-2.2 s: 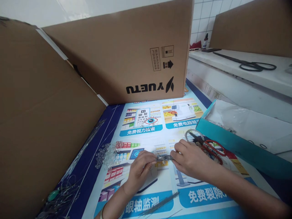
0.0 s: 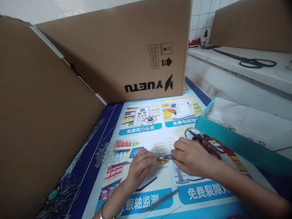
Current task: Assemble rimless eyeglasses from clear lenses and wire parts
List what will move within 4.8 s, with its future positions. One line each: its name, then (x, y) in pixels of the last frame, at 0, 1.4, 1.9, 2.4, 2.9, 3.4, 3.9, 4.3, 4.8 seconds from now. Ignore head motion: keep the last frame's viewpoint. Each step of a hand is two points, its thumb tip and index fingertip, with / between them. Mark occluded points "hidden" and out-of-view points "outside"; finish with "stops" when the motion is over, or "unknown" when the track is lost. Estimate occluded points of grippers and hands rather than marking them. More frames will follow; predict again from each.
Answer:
yellow-handled needle-nose pliers: (172, 158) (176, 157) (168, 176) (167, 178) (166, 179) (165, 179) (166, 181) (167, 183) (167, 186)
wire frame with clear beads: (158, 158) (151, 151) (154, 156) (151, 165) (150, 165) (150, 165) (152, 164) (150, 163) (149, 164)
left hand: (151, 164)/(158, 162) (146, 154)/(147, 153) (147, 157)/(148, 156) (146, 163)/(147, 165) (144, 164)/(146, 164) (145, 165)/(147, 166) (145, 172)/(151, 168) (143, 176)/(149, 174) (144, 180)/(150, 179)
right hand: (175, 158)/(176, 158) (172, 153)/(166, 154) (166, 167)/(160, 176) (166, 169)/(160, 179) (165, 170)/(161, 180) (165, 171)/(159, 180) (165, 171)/(159, 181) (166, 174)/(163, 189) (167, 177)/(168, 197)

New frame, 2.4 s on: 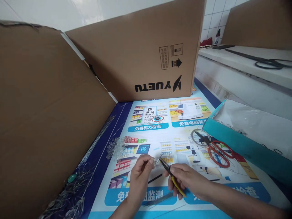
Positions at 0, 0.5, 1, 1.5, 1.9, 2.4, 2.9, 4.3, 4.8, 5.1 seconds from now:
yellow-handled needle-nose pliers: (172, 176) (171, 177) (170, 177) (171, 178) (172, 180) (172, 183) (171, 182) (174, 166) stops
wire frame with clear beads: (157, 162) (156, 162) (156, 162) (158, 161) (157, 160) (155, 160) (155, 167) (156, 168) (157, 170) (158, 171)
left hand: (153, 160)/(153, 162) (151, 160)/(152, 160) (152, 161)/(154, 162) (151, 167)/(157, 164) (149, 171)/(156, 169) (150, 175)/(157, 174) (152, 173)/(156, 171) (155, 165)/(154, 164) (157, 168)/(157, 167) (157, 169)/(156, 167)
right hand: (171, 167)/(166, 177) (171, 168)/(166, 177) (170, 168)/(164, 177) (171, 168)/(164, 178) (172, 171)/(168, 185) (172, 175)/(173, 193) (170, 176)/(170, 192) (176, 171)/(176, 167) stops

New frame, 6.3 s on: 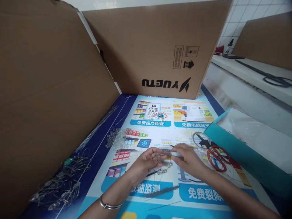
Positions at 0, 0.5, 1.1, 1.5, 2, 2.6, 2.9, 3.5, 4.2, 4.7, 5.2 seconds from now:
left hand: (161, 161)/(162, 153) (157, 156)/(158, 154) (154, 150)/(156, 155) (158, 155)/(158, 158) (159, 155)/(159, 159) (159, 157)/(159, 156) (161, 162)/(160, 155) (158, 160)/(159, 154) (157, 158)/(158, 154) (157, 155)/(157, 155) (156, 155)/(157, 155)
right hand: (174, 157)/(171, 151) (168, 154)/(167, 154) (167, 157)/(166, 155) (168, 154)/(165, 155) (169, 156)/(170, 159) (171, 155)/(171, 158) (172, 154)/(172, 157) (172, 152)/(173, 156) (173, 151)/(173, 154) (171, 152)/(171, 155) (170, 154)/(170, 155)

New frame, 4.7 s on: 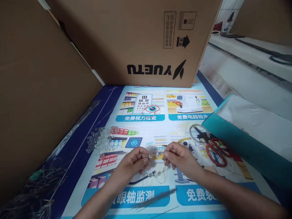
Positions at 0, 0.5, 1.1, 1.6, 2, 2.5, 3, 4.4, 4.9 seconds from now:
left hand: (149, 157)/(149, 157) (149, 157)/(149, 156) (146, 155)/(150, 156) (151, 163)/(157, 162) (149, 162)/(152, 164) (151, 162)/(151, 161) (147, 155)/(148, 159) (143, 153)/(145, 158) (146, 154)/(149, 156)
right hand: (165, 153)/(166, 155) (165, 154)/(165, 156) (165, 153)/(165, 155) (165, 152)/(167, 153) (165, 151)/(166, 153) (165, 150)/(167, 153) (167, 149)/(167, 153) stops

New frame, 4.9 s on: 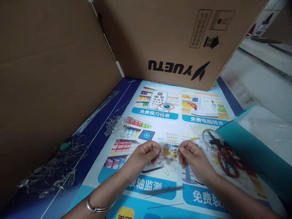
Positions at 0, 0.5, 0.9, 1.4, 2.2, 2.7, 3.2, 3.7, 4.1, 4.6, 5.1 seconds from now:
left hand: (160, 149)/(162, 151) (163, 155)/(168, 153) (164, 153)/(168, 153) (169, 166)/(165, 153) (165, 156)/(162, 144) (161, 155)/(164, 145) (160, 151)/(161, 143) (163, 155)/(163, 150) (164, 158)/(163, 148) (164, 154)/(164, 149) (159, 147)/(163, 150)
right hand: (181, 147)/(180, 150) (183, 146)/(182, 150) (183, 147)/(182, 152) (182, 149)/(181, 153) (181, 149)/(180, 153) (181, 149)/(181, 153) (181, 149)/(180, 152) (176, 159)/(168, 154) (174, 152)/(168, 148) (173, 156)/(168, 154) (175, 159)/(170, 160)

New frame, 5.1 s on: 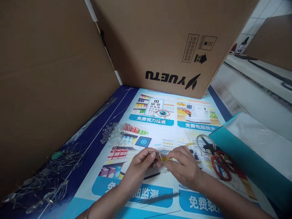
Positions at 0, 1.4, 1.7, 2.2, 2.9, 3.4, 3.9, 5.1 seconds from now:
left hand: (155, 153)/(159, 155) (157, 156)/(156, 166) (157, 156)/(155, 166) (157, 156)/(154, 166) (159, 163)/(160, 169) (160, 167)/(164, 168) (159, 166)/(165, 166) (160, 166)/(162, 171)
right hand: (171, 164)/(166, 165) (167, 164)/(163, 159) (169, 162)/(165, 158) (167, 164)/(163, 159) (167, 164)/(164, 165) stops

